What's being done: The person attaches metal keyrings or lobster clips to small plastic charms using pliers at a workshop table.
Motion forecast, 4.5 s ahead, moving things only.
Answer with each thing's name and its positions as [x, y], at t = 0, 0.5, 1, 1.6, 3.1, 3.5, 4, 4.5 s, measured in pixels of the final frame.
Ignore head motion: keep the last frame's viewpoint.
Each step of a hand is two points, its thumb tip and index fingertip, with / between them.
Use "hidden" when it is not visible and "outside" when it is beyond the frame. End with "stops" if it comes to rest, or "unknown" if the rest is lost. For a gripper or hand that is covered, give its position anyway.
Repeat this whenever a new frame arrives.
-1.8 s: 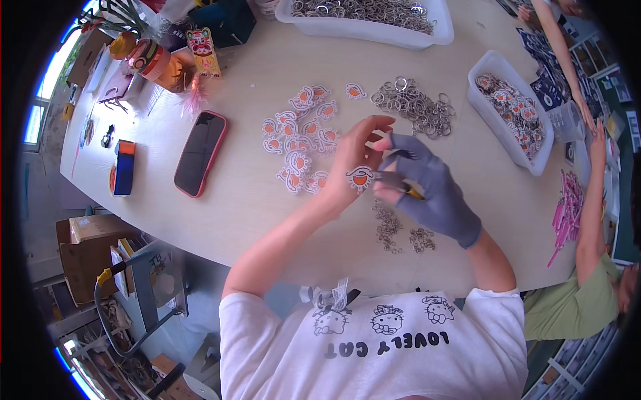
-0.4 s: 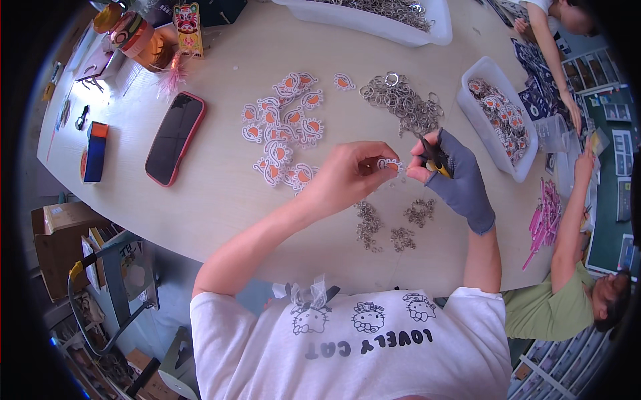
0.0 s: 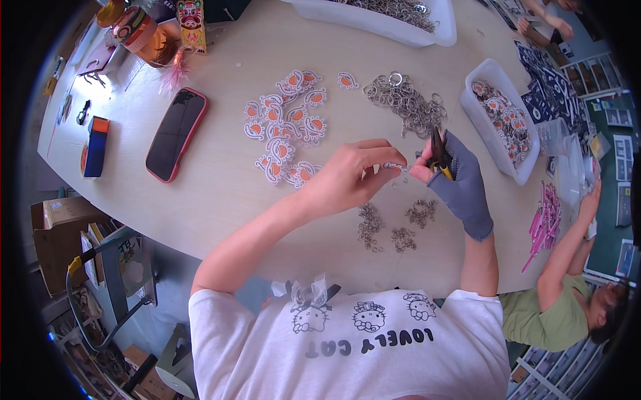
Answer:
yellow-handled pliers: [440, 157] [433, 149] [424, 110] [417, 110] [437, 134] [441, 164] [413, 163] [406, 165]
white and orange charm: [391, 167] [378, 167] [373, 158] [373, 157] [376, 156] hidden hidden hidden
metal keyring with chain: hidden hidden hidden hidden [415, 140] [393, 147] [393, 151] [385, 151]
left hand: [399, 175]/[404, 167] [390, 169]/[396, 163] [385, 159]/[392, 153] [385, 158]/[391, 152] [385, 158]/[393, 148] [380, 152]/[388, 144] [381, 158]/[387, 146] [379, 158]/[384, 143]
right hand: [416, 168]/[425, 158] [414, 153]/[419, 148] [419, 113]/[427, 104] [418, 114]/[427, 106] [427, 139]/[422, 138] [446, 177]/[445, 153] [415, 175]/[426, 163] [404, 179]/[418, 165]

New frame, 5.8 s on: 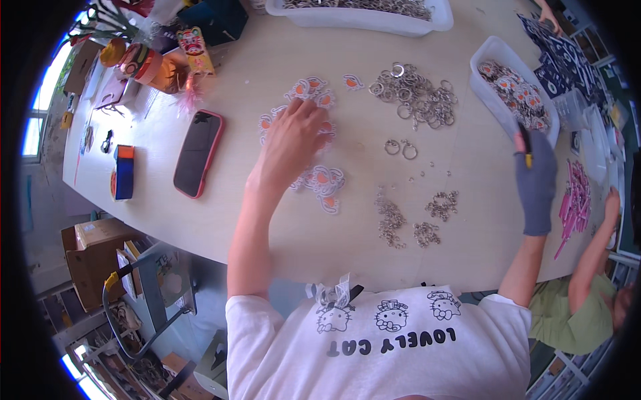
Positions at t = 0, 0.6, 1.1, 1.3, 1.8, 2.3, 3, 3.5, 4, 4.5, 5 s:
yellow-handled pliers: [525, 145] [441, 160] [446, 145] [439, 146] [428, 148] [437, 137] [448, 134] [438, 156] [398, 170] [402, 177] [539, 129]
white and orange charm: hidden [382, 152] [399, 164] [393, 166] [362, 135] [372, 155] [382, 160] hidden hidden hidden hidden
metal keyring with chain: [410, 151] [410, 151] [410, 151] [410, 151] [410, 151] [413, 145] [421, 143] [390, 149] hidden hidden hidden
left hand: [326, 139]/[328, 116] [387, 159]/[388, 151] [408, 171]/[411, 164] [404, 170]/[405, 163] [375, 137]/[376, 131] [387, 150]/[391, 143] [396, 159]/[400, 151] [388, 158]/[388, 144] [377, 166]/[375, 157] [387, 177]/[388, 155] [323, 150]/[330, 126]
right hand: [521, 139]/[528, 132] [434, 169]/[439, 160] [421, 166]/[427, 159] [417, 166]/[425, 158] [420, 154]/[426, 146] [422, 147]/[421, 145] [437, 139]/[424, 138] [435, 165]/[436, 139] [409, 177]/[414, 159] [414, 177]/[418, 163] [535, 129]/[540, 118]

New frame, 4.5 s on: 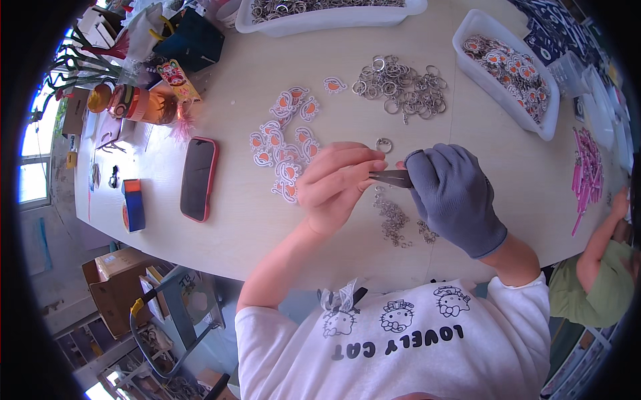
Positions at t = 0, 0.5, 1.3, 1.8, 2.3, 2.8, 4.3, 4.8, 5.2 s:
yellow-handled pliers: [399, 178] [540, 105] [413, 167] [452, 133] [477, 156] [457, 162] [453, 152] [392, 160] [431, 116]
white and orange charm: hidden hidden hidden [318, 121] [347, 136] [385, 157] [399, 169] [317, 119] [356, 142]
metal keyring with chain: [385, 145] [385, 145] [385, 145] [385, 145] [385, 145] hidden hidden [385, 145] [396, 138]
left hand: [381, 182]/[378, 159] [319, 158]/[322, 134] [293, 122]/[293, 108] [320, 118]/[318, 108] [354, 133]/[353, 120] [392, 159]/[397, 146] [408, 177]/[408, 165] [332, 115]/[331, 111] [370, 142]/[369, 134]
right hand: [411, 176]/[412, 162] [536, 106]/[539, 93] [416, 175]/[419, 162] [439, 138]/[436, 127] [460, 161]/[456, 154] [455, 160]/[455, 152] [420, 163]/[431, 151] [401, 156]/[394, 145] [412, 132]/[407, 129]

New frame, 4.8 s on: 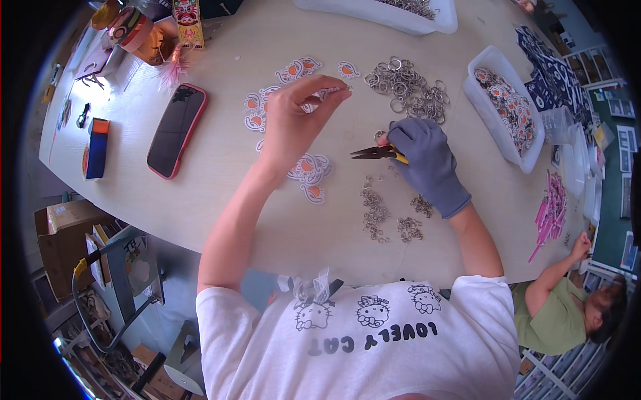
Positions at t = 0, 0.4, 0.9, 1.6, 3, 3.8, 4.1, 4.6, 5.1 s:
yellow-handled pliers: [384, 153] [437, 120] [450, 116] [422, 151] [474, 151] [433, 169] [448, 153] [443, 153] [398, 110]
white and orange charm: [327, 94] [359, 126] [373, 141] hidden hidden hidden hidden hidden hidden
white and orange charm: hidden hidden hidden hidden hidden [369, 134] [390, 148] [395, 156] [365, 129]
metal keyring with chain: [382, 137] [401, 132] [409, 126] [378, 130] hidden hidden hidden hidden hidden
left hand: [343, 94]/[343, 91] [372, 129]/[375, 122] [384, 143]/[388, 135] [371, 134]/[373, 125] [303, 121]/[310, 101] [377, 133]/[383, 125] [390, 151]/[396, 140] [399, 162]/[405, 151] [376, 131]/[380, 125]
right hand: [392, 152]/[390, 139] [418, 129]/[410, 126] [428, 122]/[415, 124] [416, 162]/[419, 136] [467, 151]/[474, 145] [411, 175]/[417, 168] [420, 160]/[419, 153] [413, 155]/[418, 150] [401, 114]/[405, 103]

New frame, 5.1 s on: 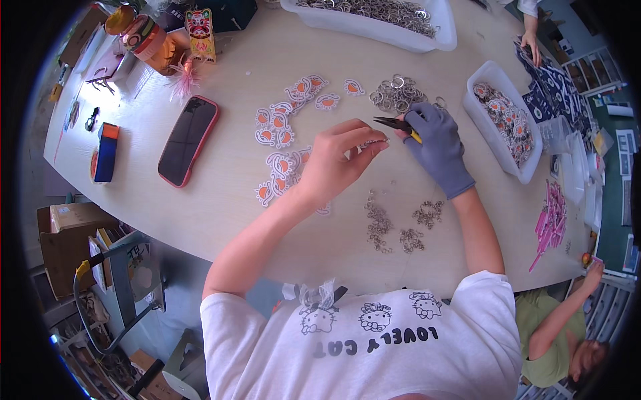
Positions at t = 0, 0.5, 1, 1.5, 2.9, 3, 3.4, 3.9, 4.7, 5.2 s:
yellow-handled pliers: [401, 126] [432, 117] [430, 121] [424, 144] [400, 155] [399, 155] [401, 164] [531, 141] [426, 185] [386, 192]
white and orange charm: [354, 88] [354, 88] [354, 88] [354, 88] [354, 88] [354, 88] [354, 88] [354, 88] [353, 94] [350, 126]
metal keyring with chain: hidden [404, 127] [402, 133] [384, 135] hidden hidden hidden hidden hidden hidden
pile of white and orange charms: [286, 138] [286, 138] [286, 138] [286, 138] [286, 138] [286, 138] [286, 138] [291, 155] [286, 160] [286, 160]
left hand: [381, 147]/[385, 141] [381, 145]/[385, 141] [382, 146]/[386, 141] [376, 138]/[382, 130] [374, 148]/[376, 136] [376, 150]/[377, 137] [380, 158]/[386, 142] [303, 88]/[293, 63] [346, 101]/[361, 88] [357, 115]/[355, 113]
right hand: [404, 130]/[408, 120] [418, 123]/[410, 124] [417, 129]/[408, 131] [419, 146]/[427, 136] [390, 164]/[412, 156] [388, 166]/[411, 157] [395, 173]/[414, 165] [523, 137]/[532, 136] [425, 190]/[431, 180] [387, 200]/[397, 187]

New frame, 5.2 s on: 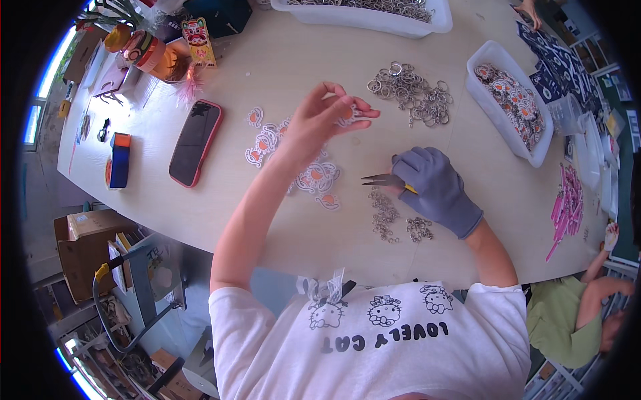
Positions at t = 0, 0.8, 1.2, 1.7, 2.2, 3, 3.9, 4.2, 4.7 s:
yellow-handled pliers: [391, 181] [435, 159] [438, 156] [428, 173] [416, 105] [437, 121] [405, 162] [402, 170] [495, 150]
white and orange charm: [349, 116] [384, 149] [392, 159] [389, 159] [377, 152] [374, 152] hidden hidden [472, 131]
left hand: [355, 104]/[353, 102] [391, 152]/[394, 138] [401, 168]/[403, 156] [399, 166]/[400, 159] [390, 153]/[392, 146] [388, 153]/[390, 145] [376, 162]/[375, 152] [372, 165]/[374, 157] [353, 143]/[356, 112]
right hand: [392, 189]/[402, 175] [411, 167]/[415, 163] [416, 165]/[419, 154] [414, 167]/[415, 159] [414, 108]/[421, 95] [423, 132]/[418, 134] [409, 175]/[415, 151] [405, 182]/[413, 160] [487, 144]/[495, 137]

